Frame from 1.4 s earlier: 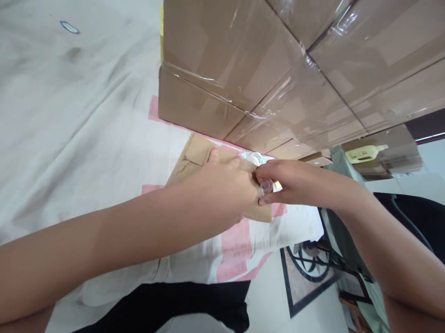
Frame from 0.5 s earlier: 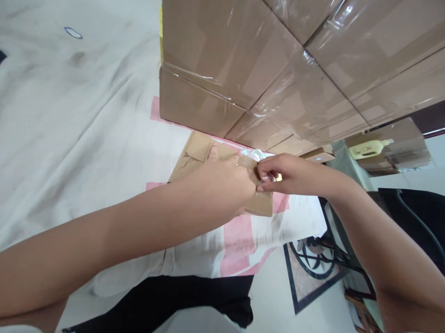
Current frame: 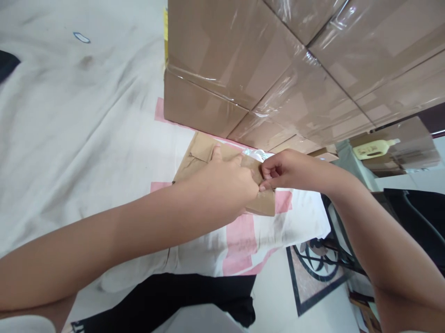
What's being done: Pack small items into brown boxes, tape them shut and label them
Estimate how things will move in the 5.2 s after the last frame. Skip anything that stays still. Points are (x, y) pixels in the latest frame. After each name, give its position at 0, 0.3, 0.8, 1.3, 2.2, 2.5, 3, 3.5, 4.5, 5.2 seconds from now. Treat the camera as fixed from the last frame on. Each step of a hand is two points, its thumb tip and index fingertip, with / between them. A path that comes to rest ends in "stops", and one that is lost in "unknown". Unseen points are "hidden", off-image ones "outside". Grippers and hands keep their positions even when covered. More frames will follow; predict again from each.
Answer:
taped brown cardboard box: (210, 159) (211, 158) (226, 167) (229, 176) stops
yellow label sheet: (280, 178) (280, 178) (280, 178) (291, 167) (282, 218) (274, 221) (296, 221) (294, 243) hidden (281, 182)
blue-bordered white label: hidden hidden (281, 169) (281, 169) (260, 235) (253, 242) (260, 239) (253, 247) (253, 252) (255, 255)
left hand: (236, 197)/(242, 193) (235, 199)/(240, 197) (234, 200)/(240, 194) (267, 291)/(288, 282) (276, 236)/(265, 235) (266, 236)/(256, 239) (266, 259)/(261, 250) (260, 245)/(261, 242) (260, 244)/(257, 249) (256, 250)/(254, 252)
right hand: (258, 189)/(275, 184) (257, 185)/(278, 177) (279, 149)/(293, 151) (276, 178)/(295, 172) (284, 242)/(299, 238) (272, 239)/(264, 231) (272, 246)/(272, 249) (261, 249)/(256, 246) unknown

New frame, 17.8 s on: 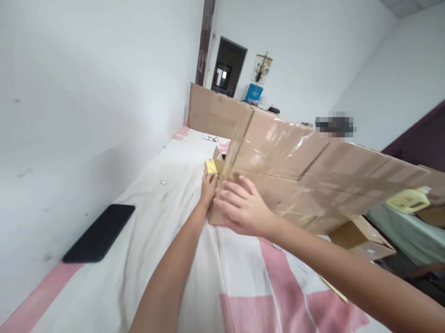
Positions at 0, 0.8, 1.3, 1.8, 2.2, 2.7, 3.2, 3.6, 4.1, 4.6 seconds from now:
open brown cardboard box: hidden (221, 167) (206, 162) (169, 322) outside outside outside (276, 318) (276, 332) (290, 332)
yellow snack box: hidden (209, 179) (187, 162) outside outside outside (383, 303) (286, 299) (284, 299) (266, 310)

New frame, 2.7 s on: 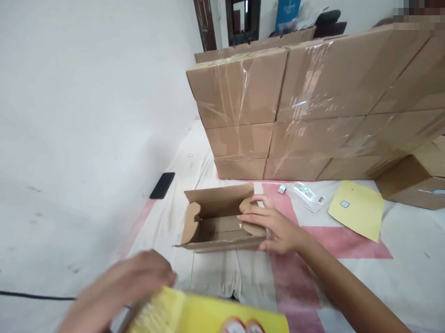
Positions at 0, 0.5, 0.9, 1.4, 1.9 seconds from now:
open brown cardboard box: (221, 220) (226, 225) (227, 216) (225, 221) (231, 221)
yellow snack box: (224, 233) (202, 174) (243, 210) (237, 208) (222, 212)
right hand: (260, 255)/(239, 221) (256, 250)/(264, 224) (254, 243)/(268, 218) (250, 244)/(262, 221) (254, 244)/(261, 225)

